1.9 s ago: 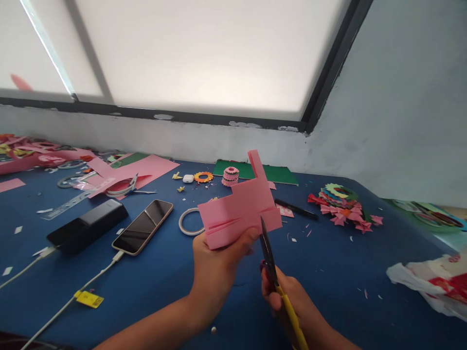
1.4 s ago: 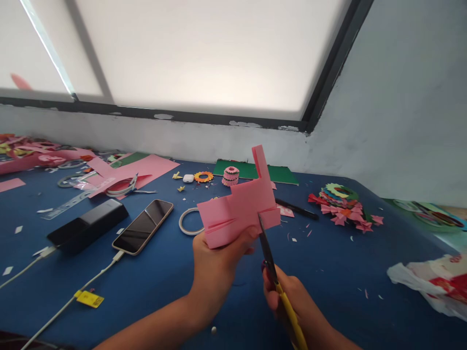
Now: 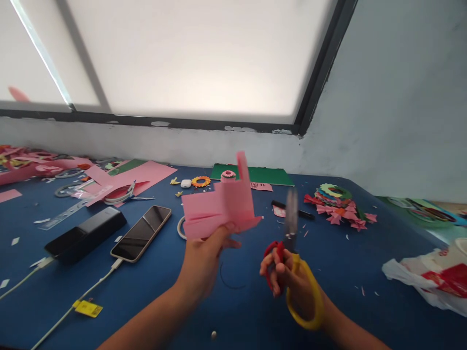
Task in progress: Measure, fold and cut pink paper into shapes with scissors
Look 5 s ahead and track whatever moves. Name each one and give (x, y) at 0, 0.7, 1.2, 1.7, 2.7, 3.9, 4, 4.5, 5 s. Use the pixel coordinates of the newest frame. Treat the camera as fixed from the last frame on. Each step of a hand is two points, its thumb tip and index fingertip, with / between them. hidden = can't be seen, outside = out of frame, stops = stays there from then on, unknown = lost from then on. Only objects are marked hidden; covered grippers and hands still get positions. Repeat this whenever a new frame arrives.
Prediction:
scissors with red and yellow handles: (291, 249) (332, 252) (308, 250) (286, 266) (281, 269) (279, 273) stops
large notched pink paper sheet: (221, 206) (263, 234) (249, 217) (227, 197) (236, 206) (232, 211) stops
left hand: (234, 221)/(232, 218) (270, 254)/(270, 253) (256, 237)/(258, 242) (234, 222)/(232, 219) (244, 231)/(241, 228) (250, 237)/(246, 241) (248, 236)/(246, 241) (248, 239)/(244, 237) (247, 241)/(244, 239)
right hand: (275, 263)/(276, 268) (281, 258)/(299, 263) (308, 260)/(295, 268) (279, 283)/(293, 278) (269, 288)/(285, 282) (264, 294)/(280, 285) (260, 295)/(281, 285) (267, 289)/(283, 286) (275, 285)/(283, 287)

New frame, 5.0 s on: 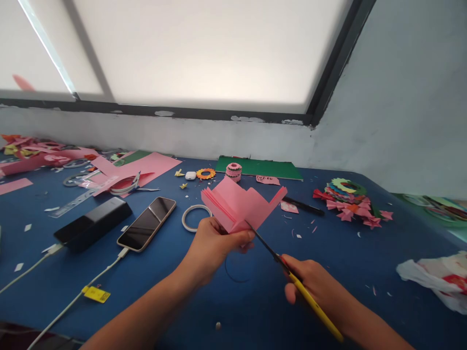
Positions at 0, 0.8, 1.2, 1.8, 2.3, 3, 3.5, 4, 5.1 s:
scissors with red and yellow handles: (285, 266) (281, 264) (282, 264) (281, 263) (292, 246) (304, 232) (299, 229) (302, 220) (316, 232)
large notched pink paper sheet: (239, 204) (237, 203) (241, 203) (238, 200) (258, 207) stops
small pink paper rectangle: hidden hidden hidden hidden (246, 226) (251, 231) (254, 247) (259, 244) (270, 249)
left hand: (255, 235)/(251, 233) (254, 235)/(251, 235) (257, 237)/(253, 238) (258, 236)/(254, 237) (262, 237)/(257, 233) (265, 238)/(262, 236) (263, 245)/(267, 234) (266, 237)/(266, 236) (267, 238)/(267, 245)
right hand: (282, 280)/(291, 283) (283, 280)/(289, 282) (278, 277)/(290, 282) (279, 277)/(287, 281) (278, 248)/(284, 260) (297, 232)/(311, 241) (301, 233)/(309, 235) (304, 231)/(311, 225) (283, 249)/(294, 245)

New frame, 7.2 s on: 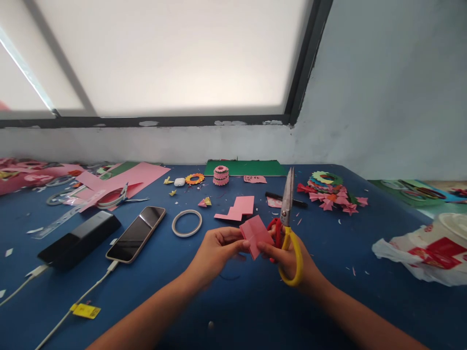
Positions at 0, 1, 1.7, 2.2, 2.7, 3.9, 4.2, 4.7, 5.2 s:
scissors with red and yellow handles: (285, 226) (272, 240) (279, 238) (281, 238) (283, 229) (310, 225) (309, 227) (297, 235) (310, 247)
small pink paper rectangle: (256, 235) (250, 240) (251, 243) (251, 243) (250, 242) (257, 232) (257, 232) (249, 243) (234, 232)
left hand: (256, 243)/(257, 237) (252, 248)/(256, 236) (258, 244)/(260, 244) (259, 243)/(259, 244) (254, 238)/(251, 245) (244, 235)/(235, 219) (246, 239)/(243, 228) (256, 255)/(254, 237) (240, 242)/(239, 230)
right hand: (256, 243)/(269, 237) (253, 250)/(264, 244) (260, 243)/(270, 241) (261, 243)/(270, 241) (265, 233)/(269, 238) (272, 235)/(284, 234) (272, 234)/(286, 235) (266, 246)/(275, 243) (303, 272)/(290, 247)

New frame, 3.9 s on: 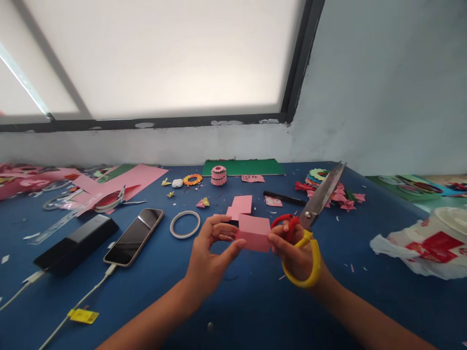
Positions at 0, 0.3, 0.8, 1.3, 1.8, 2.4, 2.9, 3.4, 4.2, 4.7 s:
scissors with red and yellow handles: (306, 224) (305, 226) (294, 234) (307, 245) (290, 226) (298, 231) (296, 237) (296, 235) (294, 231) (296, 230)
small pink paper rectangle: (254, 232) (254, 232) (247, 244) (231, 233) (227, 231) (246, 243) (247, 240) stops
left hand: (240, 236)/(231, 219) (243, 240)/(240, 228) (253, 255)/(251, 237) (237, 243)/(235, 230) (235, 241)/(233, 226) (248, 246)/(235, 212) (249, 240)/(252, 231) (248, 239)/(251, 231) (247, 238)/(252, 230) (245, 235)/(251, 228)
right hand: (269, 235)/(281, 233) (269, 234)/(283, 234) (263, 246)/(273, 243) (300, 272)/(287, 246) (300, 233)/(282, 248) (260, 242)/(272, 244) (259, 242)/(272, 248) (259, 241)/(272, 245) (258, 239)/(270, 241) (260, 238)/(272, 240)

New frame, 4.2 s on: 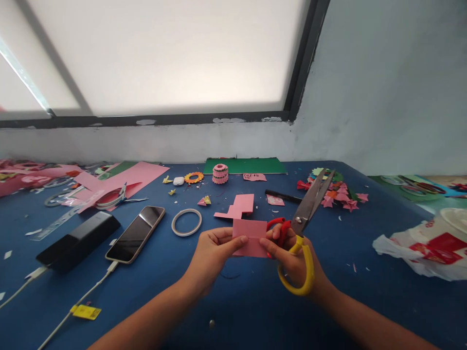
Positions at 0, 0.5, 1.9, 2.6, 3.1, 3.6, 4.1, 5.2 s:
scissors with red and yellow handles: (298, 230) (299, 229) (316, 226) (287, 237) (292, 236) (286, 226) (295, 228) (289, 248)
small pink paper rectangle: (250, 237) (252, 237) (262, 226) (251, 286) (252, 275) (262, 263) (258, 255) (258, 261)
left hand: (250, 237)/(254, 229) (248, 233)/(254, 227) (251, 241)/(250, 231) (257, 260)/(251, 270) (258, 256)/(254, 263) (261, 262)/(261, 244) (254, 249)/(254, 253) (246, 256)/(247, 262)
right hand: (261, 238)/(273, 240) (263, 236)/(275, 239) (275, 229)/(285, 232) (257, 259)/(272, 256) (260, 255)/(275, 254) (262, 249)/(274, 247) (265, 246)/(280, 243) (255, 256)/(274, 256)

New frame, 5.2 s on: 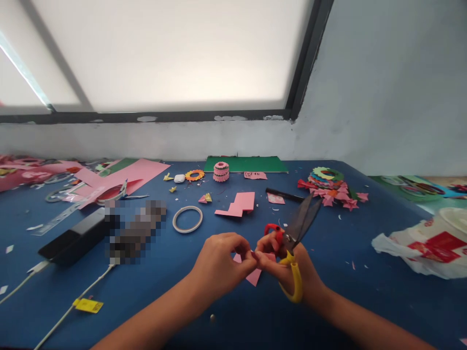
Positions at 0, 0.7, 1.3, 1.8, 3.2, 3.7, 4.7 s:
scissors with red and yellow handles: (290, 245) (302, 227) (311, 228) (297, 232) (299, 229) stops
small pink paper rectangle: (259, 258) (257, 242) (265, 248) (261, 258) (264, 244) (264, 244) (262, 239)
left hand: (246, 253)/(248, 258) (256, 246)/(249, 230) (259, 251)/(252, 238) (257, 247)/(257, 249) (260, 248)/(253, 241) (260, 244)/(253, 238) (261, 247)/(256, 234)
right hand: (256, 253)/(274, 253) (265, 243)/(282, 244) (271, 237)/(287, 241) (263, 245)/(277, 246) stops

